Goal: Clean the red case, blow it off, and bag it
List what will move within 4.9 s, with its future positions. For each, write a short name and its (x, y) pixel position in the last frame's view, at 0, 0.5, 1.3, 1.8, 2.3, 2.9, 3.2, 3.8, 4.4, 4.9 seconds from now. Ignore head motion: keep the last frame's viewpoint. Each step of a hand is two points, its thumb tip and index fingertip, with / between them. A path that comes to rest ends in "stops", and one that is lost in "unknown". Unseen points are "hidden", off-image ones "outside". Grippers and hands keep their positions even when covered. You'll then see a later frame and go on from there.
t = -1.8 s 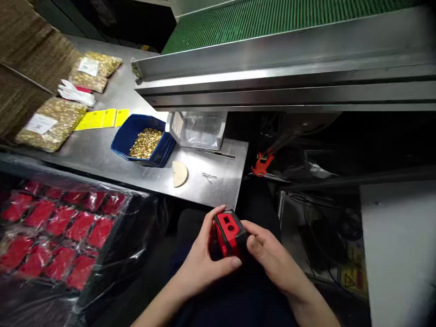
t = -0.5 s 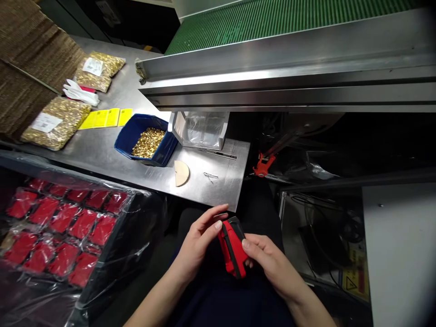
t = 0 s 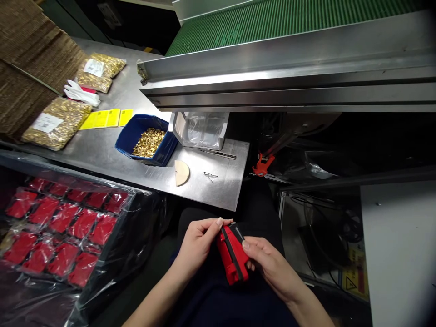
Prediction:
red and black plastic case: (234, 253) (230, 235) (186, 241) (165, 243) (178, 247) (205, 250) (212, 254) stops
half-round wooden scraper: (181, 173) (181, 173) (181, 173) (181, 173) (185, 178) (237, 253) (229, 269) (236, 271) (223, 267) (235, 267)
left hand: (224, 218)/(233, 221) (208, 213)/(222, 206) (170, 218)/(191, 208) (144, 230)/(161, 220) (162, 230)/(179, 221) (198, 218)/(217, 220) (209, 221)/(224, 227) stops
right hand: (240, 241)/(243, 265) (241, 234)/(233, 235) (197, 233)/(206, 251) (181, 194)/(187, 191) (182, 186)/(186, 182) (234, 263)/(231, 257) (236, 277)/(238, 281) (238, 275)/(242, 277) (232, 276)/(234, 275) (235, 268)/(239, 270)

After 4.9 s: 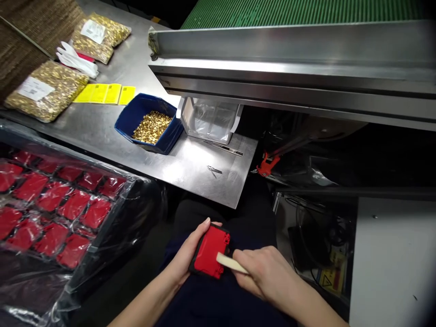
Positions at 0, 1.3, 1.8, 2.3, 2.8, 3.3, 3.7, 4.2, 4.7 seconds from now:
half-round wooden scraper: (232, 263) (233, 260) (220, 253) (231, 264) (219, 254) (226, 262) (219, 254) (225, 252) (215, 257)
left hand: (211, 218)/(221, 224) (207, 219)/(217, 224) (208, 220)/(219, 225) (206, 221)/(216, 225) (208, 221)/(217, 226) (205, 222)/(215, 227) stops
right hand: (233, 265)/(237, 267) (232, 259)/(237, 263) (227, 265)/(233, 264) (232, 265)/(238, 267) (227, 270)/(233, 264) (225, 268)/(231, 264) (226, 264)/(231, 260) (225, 257)/(227, 254) (222, 270)/(229, 264)

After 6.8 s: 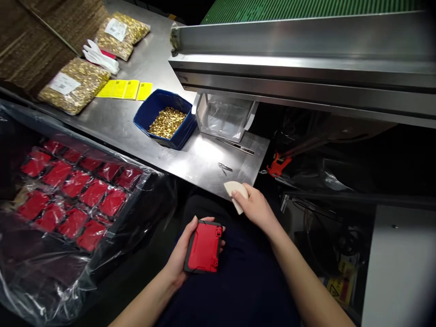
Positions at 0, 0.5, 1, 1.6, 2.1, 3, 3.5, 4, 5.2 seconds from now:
red and black plastic case: (204, 247) (188, 245) (177, 228) (181, 229) (176, 233) (195, 226) (209, 198) (220, 189) (219, 177)
half-round wooden scraper: (236, 193) (196, 152) stops
orange air blow gun: (277, 165) (277, 165) (272, 170) (202, 242) (214, 232) (234, 253) (274, 190) (266, 166) (279, 163)
left hand: (199, 218)/(212, 219) (177, 217)/(195, 213) (178, 212)/(184, 203) (183, 215)/(184, 205) (181, 227)/(187, 206) (205, 233)/(204, 205) (206, 181)/(209, 179) (214, 176)/(214, 173) (226, 104)/(221, 117)
right hand: (233, 192)/(236, 197) (246, 174)/(242, 174) (277, 168)/(270, 162) (199, 250)/(216, 241) (211, 246)/(229, 231) (239, 258)/(255, 257) (281, 191)/(274, 180) (277, 169)/(273, 157) (276, 190)/(268, 189)

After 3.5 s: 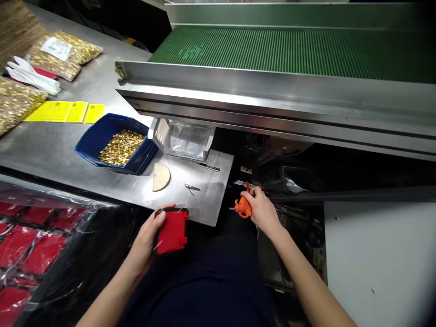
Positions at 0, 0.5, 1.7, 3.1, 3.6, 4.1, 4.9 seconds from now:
red and black plastic case: (172, 231) (186, 217) (182, 207) (182, 207) (182, 207) (184, 261) (218, 233)
orange air blow gun: (244, 205) (237, 181) (242, 180) stops
small clear plastic bag: hidden hidden (184, 140) (184, 242) (162, 245) (177, 241) (215, 222)
left hand: (167, 213)/(174, 208) (178, 204)/(180, 200) (185, 132)/(181, 144) (171, 265)/(169, 276) (155, 249)/(146, 282) (163, 243)/(160, 269) (206, 243)/(212, 238)
right hand: (249, 206)/(242, 196) (246, 183)/(241, 172) (242, 208)/(237, 207) (190, 226)/(195, 235) (186, 217)/(180, 220) (198, 278)/(193, 275) (221, 246)/(215, 240)

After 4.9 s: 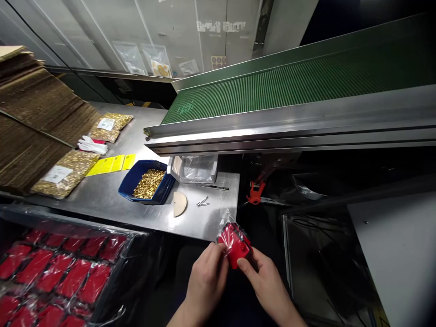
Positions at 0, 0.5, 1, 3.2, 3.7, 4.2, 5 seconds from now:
red and black plastic case: (234, 245) (217, 252) (212, 256) hidden hidden hidden hidden
small clear plastic bag: (231, 236) (208, 255) (209, 259) hidden hidden hidden hidden
pinch of small brass inserts: hidden hidden hidden hidden (145, 183) (167, 202) (230, 220)
left hand: (226, 257)/(230, 252) (234, 261)/(240, 260) (246, 279)/(250, 269) (156, 190)/(157, 185) (151, 180)/(149, 181) (166, 203)/(164, 197) (231, 221)/(223, 218)
right hand: (239, 258)/(234, 254) (233, 253)/(223, 261) (227, 260)/(222, 259) unknown

